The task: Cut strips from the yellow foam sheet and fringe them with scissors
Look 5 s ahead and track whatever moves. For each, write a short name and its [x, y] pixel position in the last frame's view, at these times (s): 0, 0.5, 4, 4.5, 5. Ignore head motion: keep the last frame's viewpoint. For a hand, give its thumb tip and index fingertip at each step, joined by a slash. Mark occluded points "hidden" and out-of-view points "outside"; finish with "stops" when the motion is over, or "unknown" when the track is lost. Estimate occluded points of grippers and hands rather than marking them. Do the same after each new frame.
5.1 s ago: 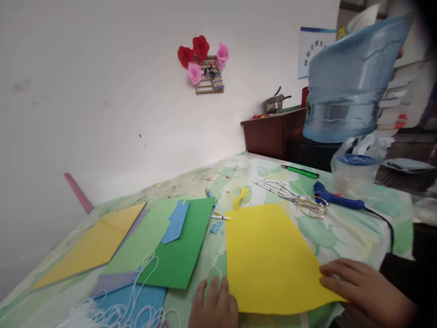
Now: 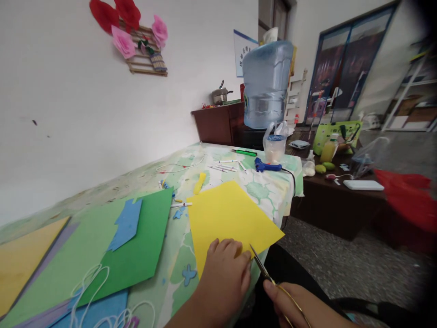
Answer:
yellow foam sheet: [229, 221] [228, 224] [220, 256] [220, 244] [225, 230]
gold-handled scissors: [270, 279] [270, 282] hidden hidden [292, 252]
left hand: [248, 264]/[253, 259] [247, 271]/[253, 263] outside [223, 311]/[226, 314] [236, 261]/[233, 271]

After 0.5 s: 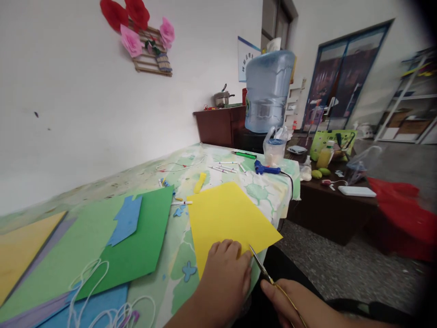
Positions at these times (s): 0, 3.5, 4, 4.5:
yellow foam sheet: [229, 222] [220, 253] [221, 242] [226, 228]
gold-handled scissors: [269, 278] hidden hidden [289, 251]
left hand: [248, 267]/[253, 261] outside/[233, 327] [225, 304]/[226, 308] [237, 258]/[234, 267]

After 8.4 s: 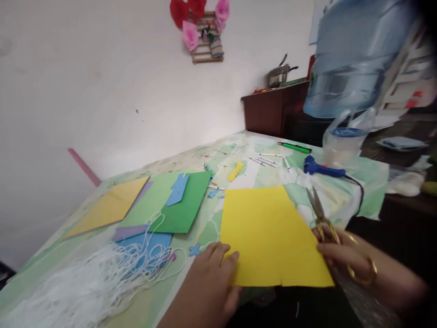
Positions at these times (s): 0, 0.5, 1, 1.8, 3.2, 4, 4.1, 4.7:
yellow foam sheet: [268, 235] [264, 215] [265, 223] [267, 237] stops
gold-handled scissors: hidden [293, 175] [373, 255] [331, 254] [318, 245] [315, 244] [310, 244] [315, 244]
left hand: [234, 284]/[241, 254] [264, 260]/[265, 257] unknown

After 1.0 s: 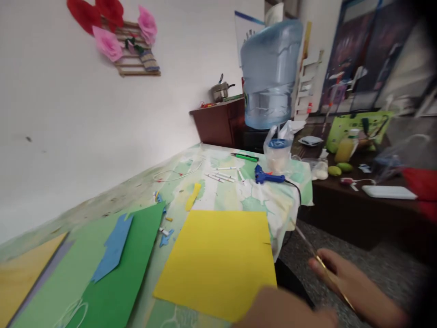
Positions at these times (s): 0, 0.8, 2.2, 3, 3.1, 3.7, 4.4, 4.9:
yellow foam sheet: [230, 255] [235, 271] [232, 265] [232, 267] [233, 267] [233, 267] [232, 268] [231, 263]
gold-handled scissors: [318, 259] [291, 271] [279, 267] [275, 274] [271, 278] [275, 273] [273, 275] [281, 274]
right hand: [307, 257]/[318, 273] [288, 288]/[301, 287] [277, 282]/[296, 281] [270, 273]/[283, 307] [267, 275]/[279, 314] [273, 270]/[281, 305] [270, 279]/[279, 315] [282, 289]/[290, 305]

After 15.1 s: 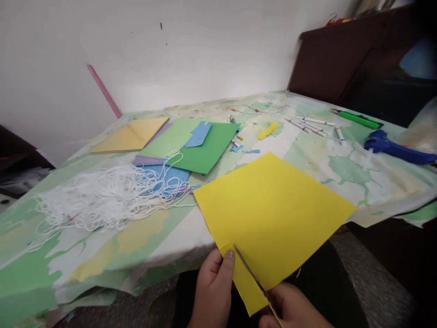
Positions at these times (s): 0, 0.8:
right hand: [265, 323]/[234, 288] outside/[233, 286]

